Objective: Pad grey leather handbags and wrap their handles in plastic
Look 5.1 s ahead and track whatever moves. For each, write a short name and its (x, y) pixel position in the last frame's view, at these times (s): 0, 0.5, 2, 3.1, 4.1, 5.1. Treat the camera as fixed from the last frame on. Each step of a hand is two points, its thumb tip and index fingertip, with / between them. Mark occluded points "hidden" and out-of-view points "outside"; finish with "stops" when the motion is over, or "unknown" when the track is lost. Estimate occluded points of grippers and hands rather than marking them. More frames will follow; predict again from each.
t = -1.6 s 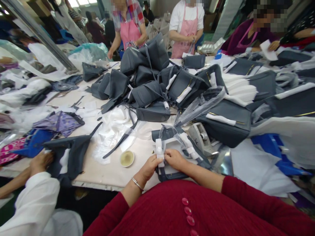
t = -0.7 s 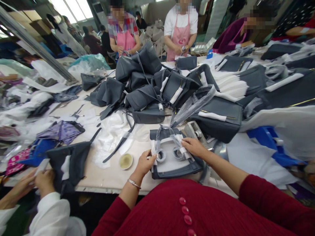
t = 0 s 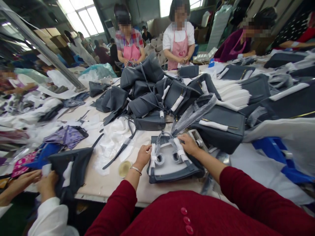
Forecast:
grey leather handbag: (172, 161) (172, 161) (164, 169) (165, 171) (164, 170) (163, 165)
left hand: (151, 151)/(152, 147) (153, 147)/(153, 151) (172, 168)/(173, 161) (175, 141)/(173, 144) (181, 150)/(181, 150) (142, 150)/(143, 153)
right hand: (180, 143)/(177, 139) (178, 143)/(179, 146) (185, 159)/(180, 157) (186, 196)/(181, 187) (187, 173)/(184, 171) (180, 165)/(179, 167)

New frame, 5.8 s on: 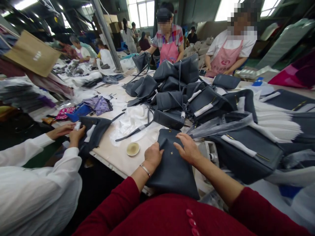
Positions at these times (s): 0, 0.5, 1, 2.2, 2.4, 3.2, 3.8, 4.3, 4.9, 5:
left hand: (163, 151)/(159, 148) (163, 151)/(160, 149) (156, 154)/(156, 157) (155, 167)/(151, 170) (159, 150)/(155, 150) (173, 154)/(177, 151) (183, 151)/(181, 143) (180, 140)/(175, 143) (181, 140)/(176, 143) (181, 140)/(178, 140)
right hand: (176, 143)/(175, 136) (158, 145)/(165, 148) (156, 142)/(162, 144) (154, 144)/(157, 146) (157, 141)/(157, 140) (186, 153)/(185, 153) (189, 179)/(190, 176) (199, 179)/(198, 181) (188, 166)/(187, 166) (188, 166)/(188, 166)

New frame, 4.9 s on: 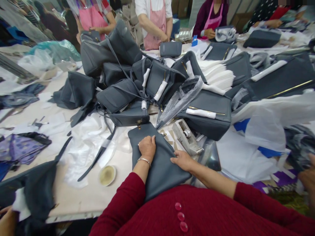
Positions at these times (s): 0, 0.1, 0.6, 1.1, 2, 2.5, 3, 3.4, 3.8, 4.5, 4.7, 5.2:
grey leather handbag: (157, 163) (158, 162) (155, 162) (153, 160) (152, 156) stops
left hand: (153, 137)/(151, 141) (153, 137)/(151, 138) (170, 158)/(167, 143) (170, 156)/(169, 142) stops
right hand: (171, 159)/(170, 159) (171, 159)/(171, 159) (168, 152)/(167, 147) (172, 156)/(169, 145) (243, 166)/(240, 166) (240, 161)/(237, 161) (236, 157)/(230, 153) (249, 167)/(240, 162) unknown

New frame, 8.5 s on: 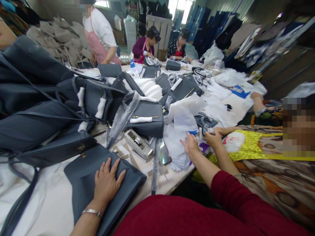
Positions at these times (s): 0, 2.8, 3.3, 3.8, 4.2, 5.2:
white tissue sheet: hidden hidden hidden hidden (177, 145) (161, 147)
right hand: (188, 133)/(189, 133) (185, 132)/(187, 129) (174, 135)/(174, 134) (168, 135)/(169, 135) (167, 135)/(166, 134) unknown

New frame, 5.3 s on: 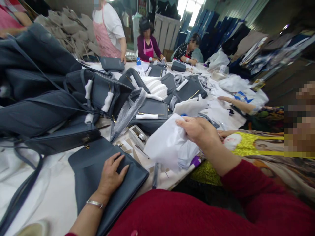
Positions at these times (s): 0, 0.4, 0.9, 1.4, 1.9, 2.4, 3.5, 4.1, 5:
white tissue sheet: (165, 143) (119, 156) (102, 160) (109, 166) (102, 168) (86, 170) (91, 179) (103, 175) (106, 173)
white tissue sheet: (166, 144) (123, 155) (109, 156) (150, 145) (175, 133) (185, 138) (167, 142) stops
left hand: (127, 165)/(124, 156) (106, 172)/(97, 155) (115, 165)/(118, 162) (114, 160)/(115, 162) (108, 169)/(107, 171) (90, 169)/(91, 171) (101, 200)/(103, 191) (107, 174)/(97, 165) (76, 180)/(74, 173)
right hand: (176, 121)/(175, 125) (132, 136)/(136, 139) (130, 145)/(122, 140) (163, 140)/(161, 139) (179, 129)/(178, 122) (174, 128)/(172, 124) (92, 178)/(88, 173) (102, 170)/(98, 162) (105, 167)/(102, 159)

